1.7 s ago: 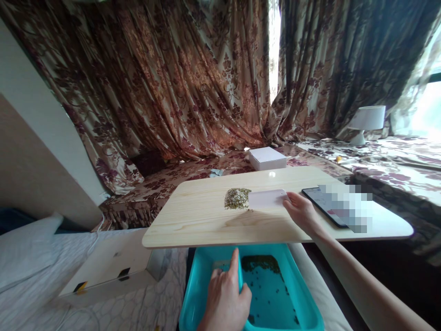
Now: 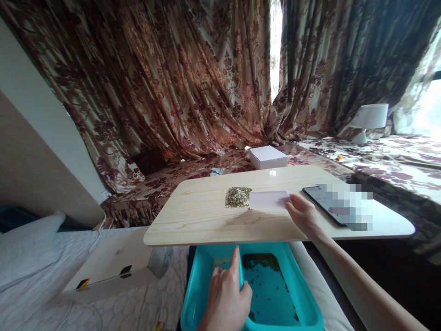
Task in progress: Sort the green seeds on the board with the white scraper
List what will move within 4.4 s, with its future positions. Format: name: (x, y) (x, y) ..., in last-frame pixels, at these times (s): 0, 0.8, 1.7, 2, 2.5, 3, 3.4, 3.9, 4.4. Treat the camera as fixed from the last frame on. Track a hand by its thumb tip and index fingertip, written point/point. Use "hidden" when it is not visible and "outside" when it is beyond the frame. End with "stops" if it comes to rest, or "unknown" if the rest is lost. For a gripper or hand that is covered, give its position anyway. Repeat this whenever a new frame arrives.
white plastic scraper: (269, 200) (272, 203) (272, 213) (276, 223) (277, 202) (264, 196) (265, 200) (270, 200) (268, 204)
right hand: (287, 203)/(281, 200) (291, 207)/(287, 206) (292, 215)/(289, 217) (297, 225)/(294, 224) (296, 207)/(292, 207) (280, 199)/(278, 201) (281, 203)/(276, 202) (289, 203)/(283, 203) (287, 207)/(282, 207)

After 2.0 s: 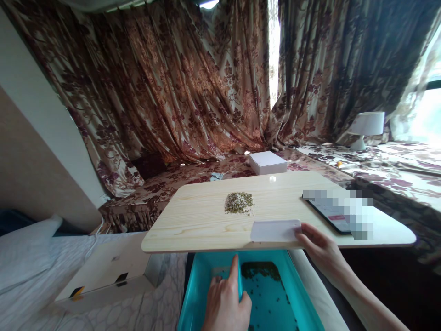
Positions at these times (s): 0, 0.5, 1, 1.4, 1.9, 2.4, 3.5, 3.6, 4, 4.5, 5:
white plastic scraper: (276, 231) (277, 209) (264, 203) (264, 207) (270, 207) (268, 211) (279, 223) (280, 228) (268, 216) (262, 219) (265, 232)
right hand: (297, 233)/(294, 231) (296, 214)/(292, 214) (280, 206)/(278, 207) (281, 210)/(276, 208) (288, 210)/(283, 209) (287, 214)/(282, 214) (299, 226)/(297, 226) (300, 230)/(298, 230) (287, 219)/(283, 219) (280, 221)/(278, 224) (284, 230)/(282, 232)

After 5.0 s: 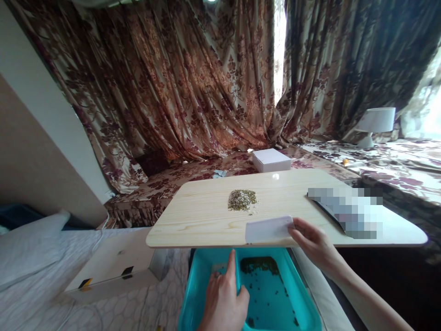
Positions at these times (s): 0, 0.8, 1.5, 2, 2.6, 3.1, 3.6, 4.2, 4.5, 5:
white plastic scraper: (269, 229) (271, 207) (266, 205) (266, 205) (268, 206) (267, 207) (267, 208) (267, 213) (264, 210) (267, 219)
right hand: (289, 228)/(286, 229) (290, 210)/(285, 210) (283, 206)/(279, 208) (283, 207)/(279, 207) (286, 209)/(280, 209) (284, 208)/(278, 207) (286, 209)/(280, 209) (283, 213)/(280, 214) (281, 211)/(278, 213) (285, 219)/(283, 222)

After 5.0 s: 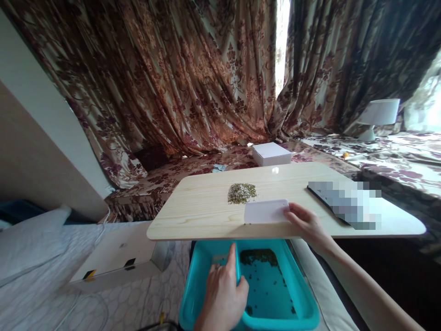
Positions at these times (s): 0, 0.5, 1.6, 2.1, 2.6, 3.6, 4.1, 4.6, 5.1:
white plastic scraper: (267, 211) (261, 214) (276, 191) (272, 195) (270, 198) (269, 204) (267, 208) (275, 216) (285, 199)
teal divided plastic bin: (247, 283) (244, 283) (259, 282) (269, 283) (269, 284) (263, 283) (251, 281) (252, 282) (271, 284)
left hand: (238, 276)/(232, 243) (236, 275)/(229, 243) (254, 281)/(260, 264) (265, 284)/(274, 279) (264, 284)/(273, 279) (257, 280)/(264, 276) (245, 275)/(253, 268) (246, 276)/(253, 268) (265, 278)/(272, 271)
right hand: (285, 212)/(283, 215) (279, 213)/(277, 216) (290, 191)/(288, 191) (287, 196)/(284, 195) (284, 196)/(281, 196) (285, 200)/(281, 200) (283, 203)/(279, 203) (289, 206)/(286, 207) (300, 204)/(298, 200)

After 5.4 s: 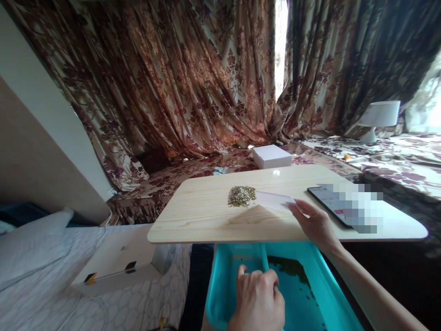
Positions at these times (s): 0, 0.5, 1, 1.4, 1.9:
white plastic scraper: (275, 200) (271, 211) (263, 231) (275, 203) (270, 201)
right hand: (290, 205)/(287, 202) (286, 215)/(283, 214) (280, 234)/(276, 232) (289, 210)/(287, 207) (286, 206)/(280, 203)

